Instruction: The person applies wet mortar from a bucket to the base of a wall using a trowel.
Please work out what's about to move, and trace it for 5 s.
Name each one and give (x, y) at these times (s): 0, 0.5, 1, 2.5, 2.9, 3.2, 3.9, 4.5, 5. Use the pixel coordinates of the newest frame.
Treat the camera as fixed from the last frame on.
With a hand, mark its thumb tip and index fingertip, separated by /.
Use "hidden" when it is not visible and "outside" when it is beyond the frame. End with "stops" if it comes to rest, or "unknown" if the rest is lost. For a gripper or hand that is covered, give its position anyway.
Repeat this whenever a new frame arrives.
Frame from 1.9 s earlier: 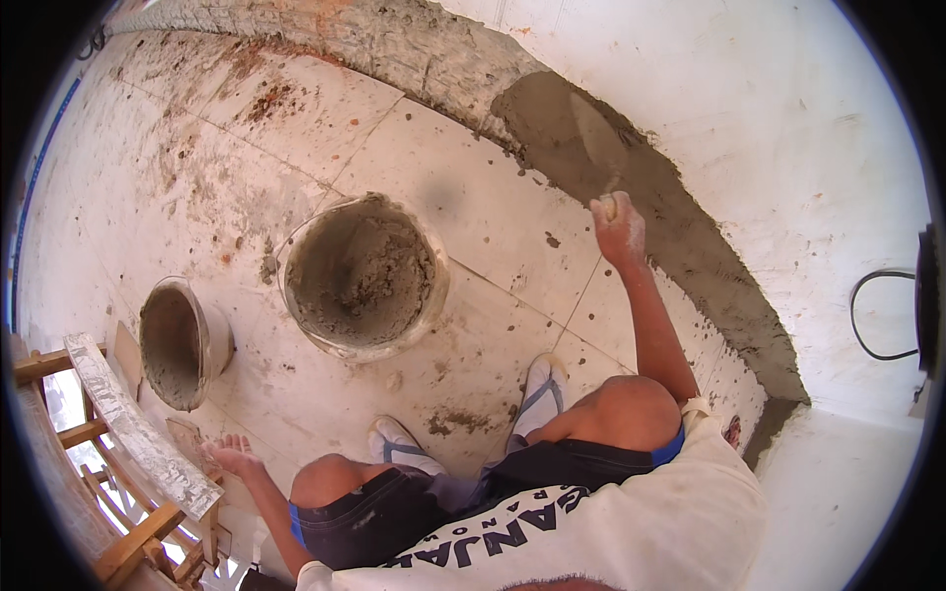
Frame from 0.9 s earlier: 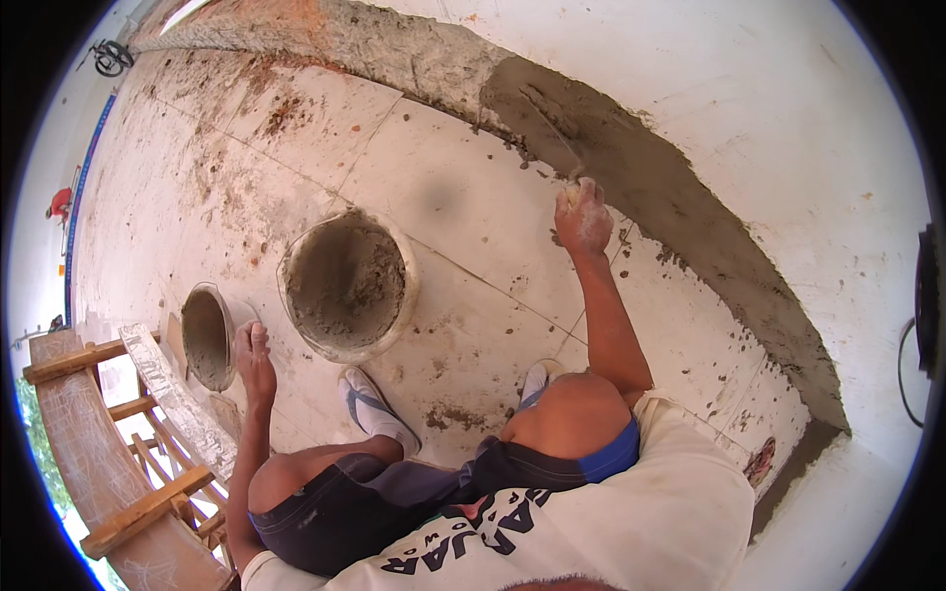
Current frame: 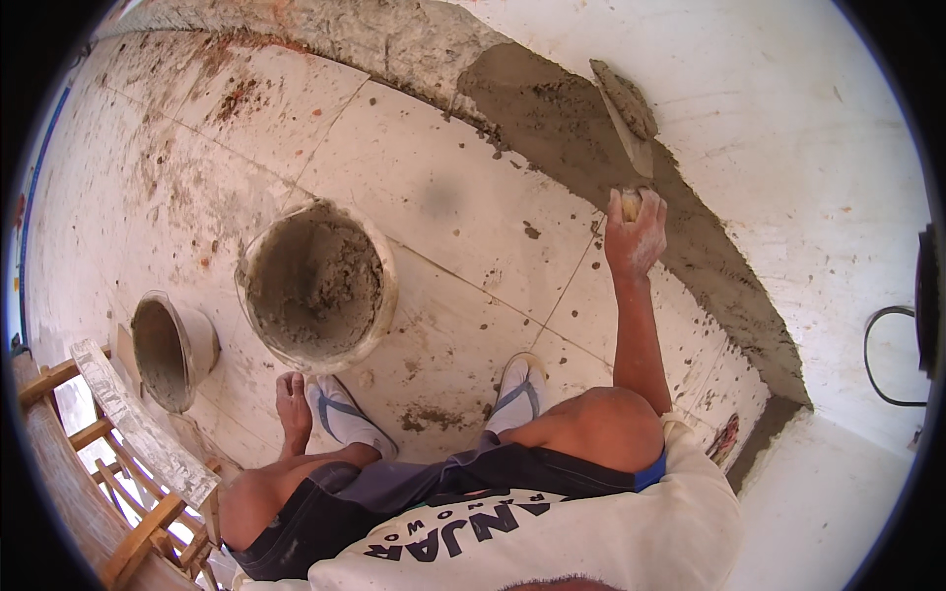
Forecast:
metal trowel with wooden handle: (633, 136) (499, 143) (520, 138) (600, 167) (594, 162) (567, 167) (560, 129) (632, 144) (514, 154)
left hand: (299, 374)/(297, 374) (361, 408)/(317, 375) (361, 406)/(316, 374) stops
right hand: (613, 194)/(637, 189) (520, 198)/(534, 180) (535, 177)/(550, 167) (577, 225)/(592, 223) (573, 223)/(589, 220) (562, 227)/(579, 217) (558, 178)/(577, 165) (612, 200)/(632, 193) (530, 199)/(542, 182)

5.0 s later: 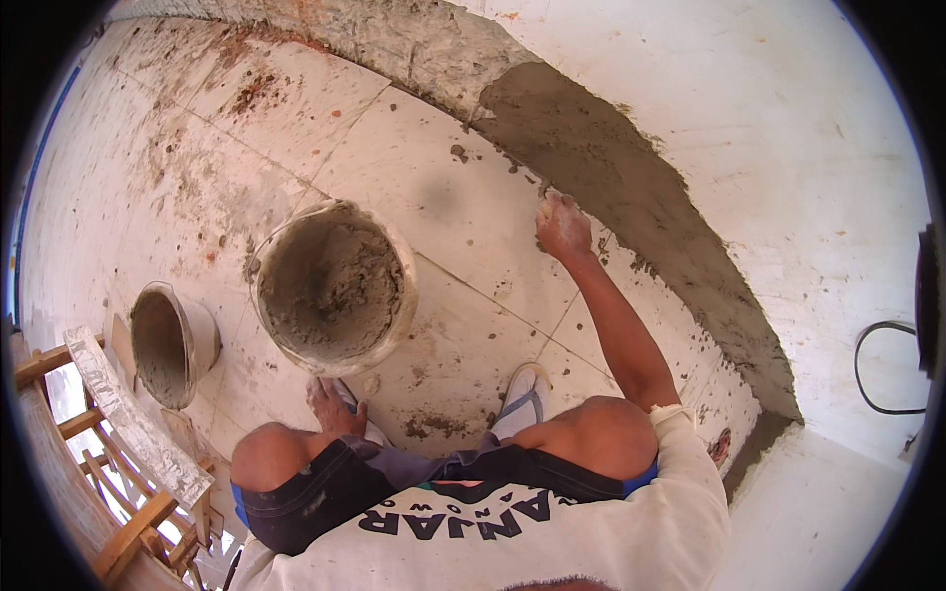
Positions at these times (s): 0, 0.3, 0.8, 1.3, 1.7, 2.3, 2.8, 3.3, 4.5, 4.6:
metal trowel with wooden handle: (526, 168) (520, 151) (530, 174) (593, 170) (678, 209) (590, 275) (433, 209) (385, 309) (406, 311) (394, 311)
white bucket filled with mortar: (333, 287) (333, 287) (333, 287) (333, 287) (341, 282) (356, 275) (369, 254) (359, 271) (360, 285) (356, 283)
left hand: (363, 405)/(321, 374) (362, 407)/(321, 375) (362, 407)/(321, 375) (332, 382)/(312, 372) (257, 303)/(281, 287) (305, 259)/(315, 231) (315, 238)/(328, 203) (335, 260)/(341, 226) stops
right hand: (539, 213)/(552, 197) (536, 188)/(547, 176) (537, 218)/(551, 203) (595, 218)/(612, 208) (660, 236)/(678, 229) (567, 296)/(583, 286) (461, 258)/(467, 249) (406, 333)/(416, 311) (431, 331)/(439, 317) (426, 339)/(435, 326)

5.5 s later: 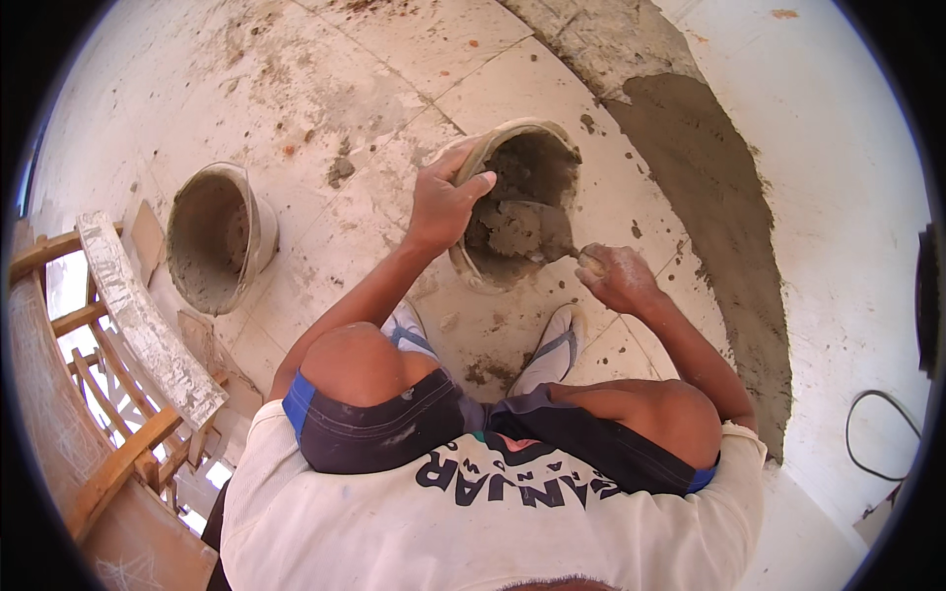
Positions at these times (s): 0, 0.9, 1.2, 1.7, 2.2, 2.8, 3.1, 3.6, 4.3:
metal trowel with wooden handle: (541, 236) (522, 182) (663, 128) (613, 110) (649, 117) (600, 101) (612, 113) (673, 131) (455, 208)
white bucket filled with mortar: (510, 204) (395, 176) (377, 179) (366, 179) (363, 183) (366, 181) (360, 182) (369, 175) (423, 189)
left hand: (488, 177)/(488, 142) (331, 184)/(330, 149) (305, 178)/(305, 158) (273, 173)/(288, 160) (270, 183)/(284, 170) (271, 180)/(282, 169) (269, 180)/(282, 168) (281, 165)/(294, 153) (400, 164)/(391, 136)
right hand: (581, 274)/(586, 254) (589, 206)/(590, 212) (675, 159)/(676, 170) (605, 153)/(626, 146) (644, 155)/(660, 152) (603, 140)/(619, 134) (613, 149)/(627, 147) (655, 176)/(667, 170) (489, 221)/(489, 210)

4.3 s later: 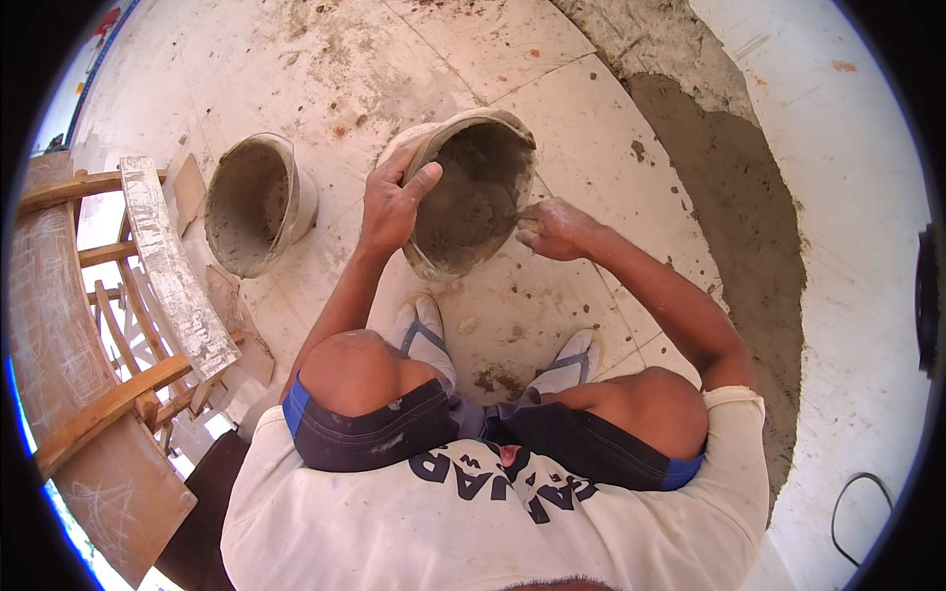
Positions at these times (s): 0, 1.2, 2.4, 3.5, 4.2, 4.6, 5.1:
metal trowel with wooden handle: (492, 216) (468, 225) (623, 99) (687, 110) (692, 107) (614, 86) (641, 83)
white bucket filled with mortar: (461, 194) (458, 185) (406, 170) stops
left hand: (441, 166)/(438, 136) (415, 161)/(413, 138) (327, 154)/(337, 141) (331, 149)/(339, 137) (334, 149)/(341, 136) (340, 141)/(349, 130) (332, 151)/(340, 139)
right hand: (524, 235)/(526, 223) (515, 253)/(514, 233) (621, 148)/(639, 139) (675, 155)/(686, 153) (660, 152)/(678, 145) (607, 126)/(624, 116) (639, 129)/(655, 125)

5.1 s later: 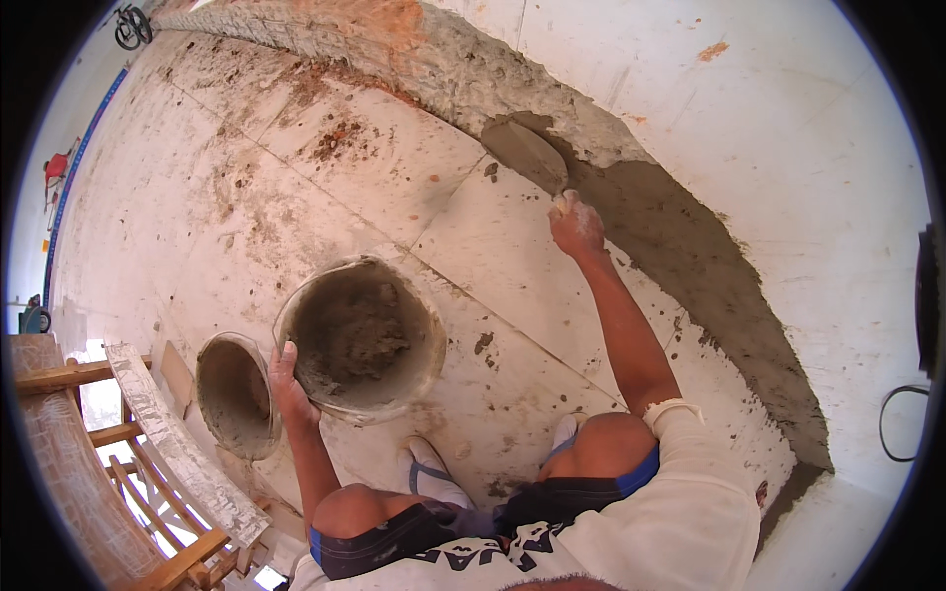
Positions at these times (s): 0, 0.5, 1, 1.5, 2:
metal trowel with wooden handle: (540, 164) (503, 193) (523, 188) (514, 172) (545, 177)
right hand: (553, 212)/(566, 199) (520, 240)/(532, 222) (528, 241)/(542, 223) (522, 218)/(529, 208) (552, 230)/(565, 215)

